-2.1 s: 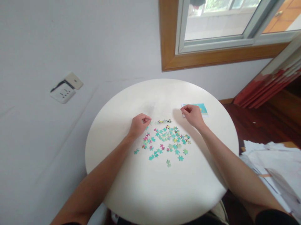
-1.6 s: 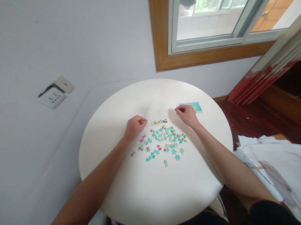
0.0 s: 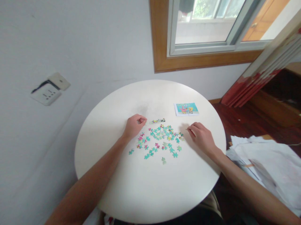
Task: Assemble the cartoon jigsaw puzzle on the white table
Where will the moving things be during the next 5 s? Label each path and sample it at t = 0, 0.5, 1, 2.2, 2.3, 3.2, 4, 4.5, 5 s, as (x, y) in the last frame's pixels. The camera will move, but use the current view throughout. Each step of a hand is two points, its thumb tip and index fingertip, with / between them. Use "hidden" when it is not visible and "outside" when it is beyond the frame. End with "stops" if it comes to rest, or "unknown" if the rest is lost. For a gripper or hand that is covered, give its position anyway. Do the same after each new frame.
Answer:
right hand: (189, 130)/(187, 132) (186, 129)/(183, 130) (169, 109)/(166, 110) (175, 110)/(173, 111) (175, 110)/(173, 111) (169, 119)/(167, 121) (174, 107)/(172, 109) (177, 106)/(176, 108) (188, 130)/(187, 129)

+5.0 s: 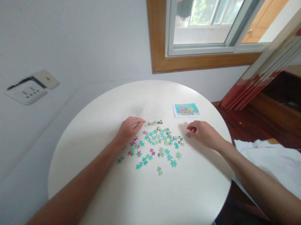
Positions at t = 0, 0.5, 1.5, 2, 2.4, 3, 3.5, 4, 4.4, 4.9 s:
pale green patterned puzzle piece: (189, 134) (178, 126) (166, 114) (168, 113) (168, 113) (164, 116) stops
left hand: (143, 123)/(146, 123) (141, 122)/(144, 123) (139, 121)/(142, 122) (138, 122)/(140, 122) (139, 122)/(140, 122) (137, 121)/(139, 121) (142, 126)/(140, 124) (141, 128)/(142, 125) stops
right hand: (189, 133)/(188, 132) (178, 126)/(177, 127) (167, 114)/(166, 116) (169, 113)/(167, 115) (168, 113)/(168, 115) (166, 116)/(165, 119) stops

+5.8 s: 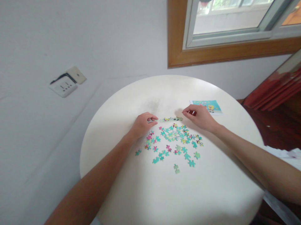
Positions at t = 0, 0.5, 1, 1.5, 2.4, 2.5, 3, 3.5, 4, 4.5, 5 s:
pale green patterned puzzle piece: (183, 112) (185, 109) (185, 109) (182, 118) stops
teal puzzle piece: hidden hidden hidden hidden hidden hidden hidden (185, 134) (185, 120) (187, 113) (193, 123)
left hand: (157, 122)/(158, 120) (153, 122)/(152, 122) (152, 127)/(150, 130) (154, 117)/(152, 117) stops
right hand: (184, 113)/(183, 115) (187, 109)/(186, 112) (187, 109)/(186, 112) (188, 118)/(187, 120) (200, 143)/(196, 146) (199, 143)/(196, 147) (197, 145)/(196, 148) (197, 146)/(197, 150) (186, 122)/(184, 123) (189, 113)/(186, 113) (196, 122)/(194, 123)

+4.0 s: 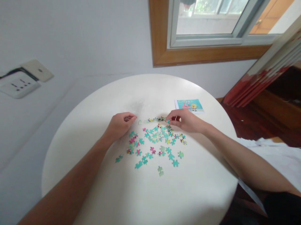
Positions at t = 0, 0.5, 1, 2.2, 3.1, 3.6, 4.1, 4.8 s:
teal puzzle piece: (168, 121) (171, 113) (177, 123) (180, 128) stops
right hand: (170, 123)/(167, 124) (173, 113)/(171, 114) (180, 122)/(178, 123) (176, 116)/(175, 117) (177, 112)/(174, 112) (176, 111)/(173, 113) (176, 112)/(173, 113) (160, 177)/(162, 171)

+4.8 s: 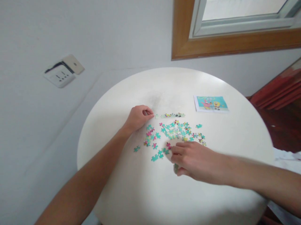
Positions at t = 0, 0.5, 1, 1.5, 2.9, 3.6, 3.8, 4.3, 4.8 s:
light green puzzle piece: (176, 168) (180, 148) (184, 127) (188, 109) (174, 121) (173, 121) (174, 121) (182, 112) (186, 113)
whitish green puzzle piece: (157, 116) (157, 116) (156, 117) (156, 118) (171, 120) (171, 120) (171, 120) (160, 113) (158, 113)
left hand: (153, 116)/(153, 115) (155, 116)/(155, 113) (155, 120)/(156, 117) (155, 120)/(156, 117) (174, 124)/(172, 119) (174, 124)/(173, 120) (174, 123)/(173, 120) (162, 113)/(160, 111) (158, 114)/(158, 112)
right hand: (176, 173)/(178, 167) (182, 171)/(172, 173) (181, 170)/(176, 175) (187, 110)/(187, 109) (174, 124)/(175, 122) (173, 125)/(174, 124) (173, 124)/(175, 123) (183, 113)/(182, 111) (189, 112)/(188, 114)

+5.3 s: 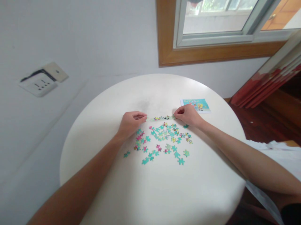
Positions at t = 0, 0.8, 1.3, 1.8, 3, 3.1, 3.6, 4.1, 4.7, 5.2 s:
mint green puzzle piece: (168, 147) (168, 147) (168, 147) (168, 146) (177, 116) stops
right hand: (176, 116)/(174, 118) (175, 117)/(173, 116) (176, 116)/(174, 116) (171, 147)/(172, 150) (178, 114)/(179, 116) (178, 115)/(179, 116) stops

